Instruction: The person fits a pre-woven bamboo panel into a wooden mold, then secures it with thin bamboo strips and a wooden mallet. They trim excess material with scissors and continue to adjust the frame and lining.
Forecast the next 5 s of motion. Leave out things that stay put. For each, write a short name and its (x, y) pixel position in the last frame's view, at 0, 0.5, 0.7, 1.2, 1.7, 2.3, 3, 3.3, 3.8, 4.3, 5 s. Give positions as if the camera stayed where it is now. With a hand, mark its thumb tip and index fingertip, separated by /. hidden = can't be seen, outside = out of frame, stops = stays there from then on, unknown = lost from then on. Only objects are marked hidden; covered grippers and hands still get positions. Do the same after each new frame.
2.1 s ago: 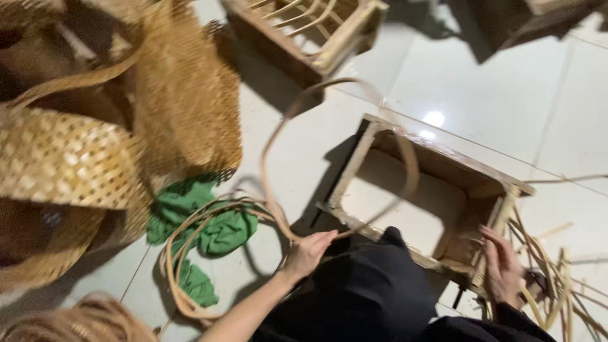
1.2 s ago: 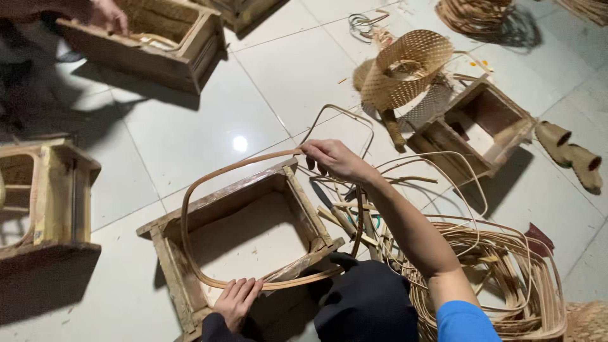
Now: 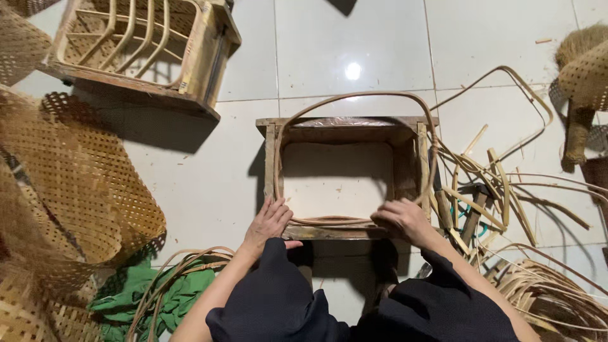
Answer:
rattan rim hoop: (356, 159) (347, 164) (346, 164) (342, 167) (343, 150) (356, 173) (343, 161) (340, 168) stops
rectangular wooden mold: (346, 179) (346, 179) (346, 179) (346, 179) (342, 175) (332, 184) stops
left hand: (295, 239)/(289, 213) (280, 224)/(283, 219) (280, 226)/(283, 219) (284, 234)/(282, 219) (282, 201)/(274, 188) (282, 214)/(285, 207) (279, 223)/(280, 218) (278, 223)/(278, 221) (284, 234)/(280, 220) (283, 228)/(282, 218) (291, 240)/(288, 219)
right hand: (378, 219)/(374, 213) (378, 216)/(373, 205) (406, 194)/(433, 168) (412, 206)/(427, 179) (419, 166)/(423, 151) (420, 218)/(442, 189) (406, 194)/(420, 162) (408, 209)/(420, 176) (407, 210)/(421, 177) (404, 241)/(399, 211) (407, 233)/(403, 219)

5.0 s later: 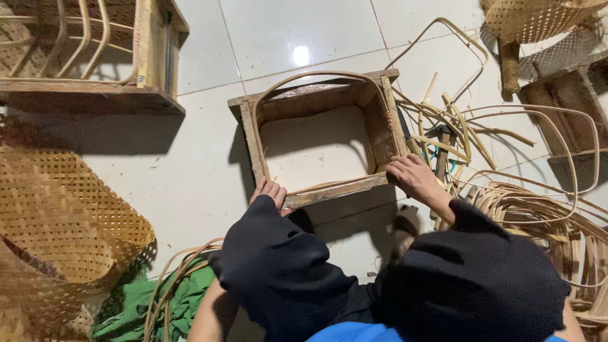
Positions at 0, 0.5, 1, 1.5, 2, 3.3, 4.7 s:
rattan rim hoop: (324, 133) (323, 143) (322, 139) (322, 142) (324, 142) (324, 150) (324, 137)
left hand: (290, 211)/(283, 191) (290, 227)/(281, 205) (291, 224)/(283, 208) (263, 167)/(254, 165) (256, 141)/(243, 145) (313, 131)/(306, 123) (338, 122)/(314, 101)
right hand: (393, 176)/(387, 164) (394, 184)/(390, 180) (356, 99)/(335, 88) (317, 107)/(300, 98) (325, 122)/(306, 113) (384, 112)/(376, 83) (327, 210)/(327, 206)

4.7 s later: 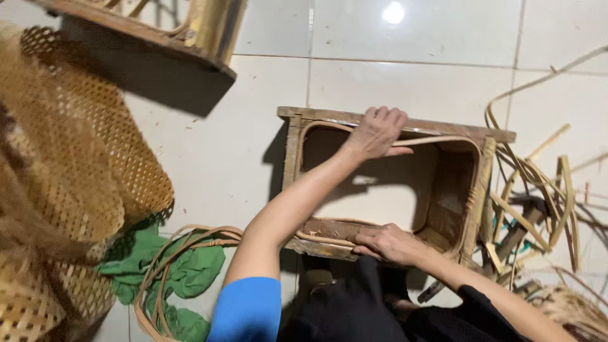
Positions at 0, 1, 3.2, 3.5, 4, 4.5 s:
left hand: (412, 152)/(394, 115) (365, 268)/(372, 245) outside outside unknown
right hand: (357, 250)/(358, 242) (408, 266)/(392, 243) unknown

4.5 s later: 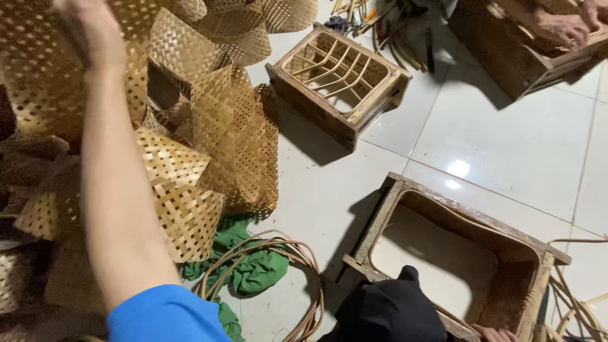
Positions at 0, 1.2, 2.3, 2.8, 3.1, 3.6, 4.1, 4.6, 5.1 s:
woven bamboo panel loop: hidden (445, 166) (478, 268) (481, 269) (481, 271) (470, 228) (448, 266) (457, 288) (437, 280)
right hand: (469, 319)/(472, 309) (548, 241)/(521, 218) (496, 246)/(486, 234) (489, 257)/(488, 237) (489, 259)/(487, 233) (489, 241)/(479, 230) (467, 272)/(454, 256) (476, 292)/(462, 280) (432, 271)/(432, 270)

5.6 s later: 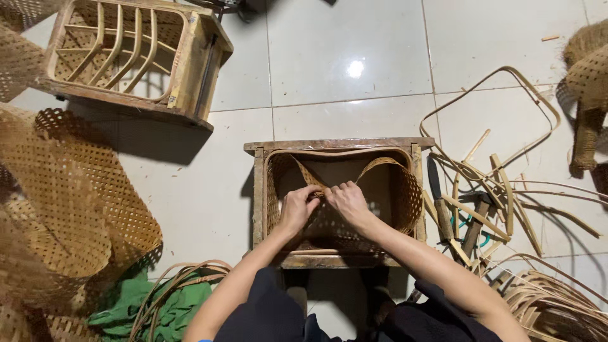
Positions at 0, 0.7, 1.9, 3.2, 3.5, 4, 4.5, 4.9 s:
woven bamboo panel loop: (342, 197) (340, 201) (340, 203) stops
left hand: (319, 200)/(318, 182) (321, 200)/(324, 192) (281, 164)/(279, 139) (334, 177)/(327, 183) (333, 173)/(330, 177) (317, 215)/(315, 195) (277, 171)/(270, 140) (272, 166)/(268, 141)
right hand: (333, 196)/(333, 192) (411, 218)/(419, 193) (414, 169)/(402, 154) (417, 166)/(412, 160) (420, 166)/(413, 159) (347, 233)/(341, 206) (344, 176)/(336, 169) (344, 177)/(337, 170)

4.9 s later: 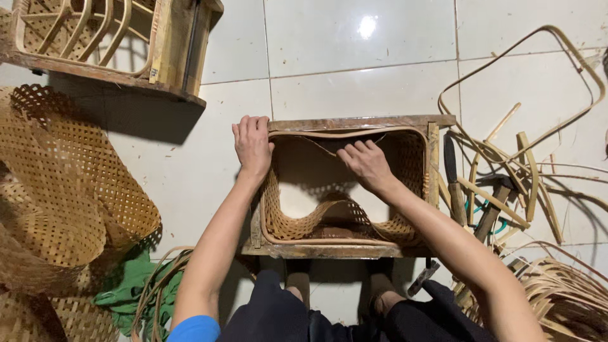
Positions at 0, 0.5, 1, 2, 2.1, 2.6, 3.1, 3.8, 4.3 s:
left hand: (271, 145)/(266, 117) (307, 249)/(288, 230) (344, 166)/(343, 157) (359, 263)/(348, 213) (359, 262)/(349, 215) (359, 263)/(350, 223) (359, 261)/(349, 228) (336, 156)/(333, 165) (334, 160)/(333, 169)
right hand: (350, 157)/(343, 149) (337, 200)/(327, 200) (361, 183)/(356, 173) (336, 212)/(328, 205) (337, 215)/(329, 208) (339, 216)/(331, 211) (336, 223)/(327, 217) (430, 139)/(414, 110) (426, 132)/(416, 112)

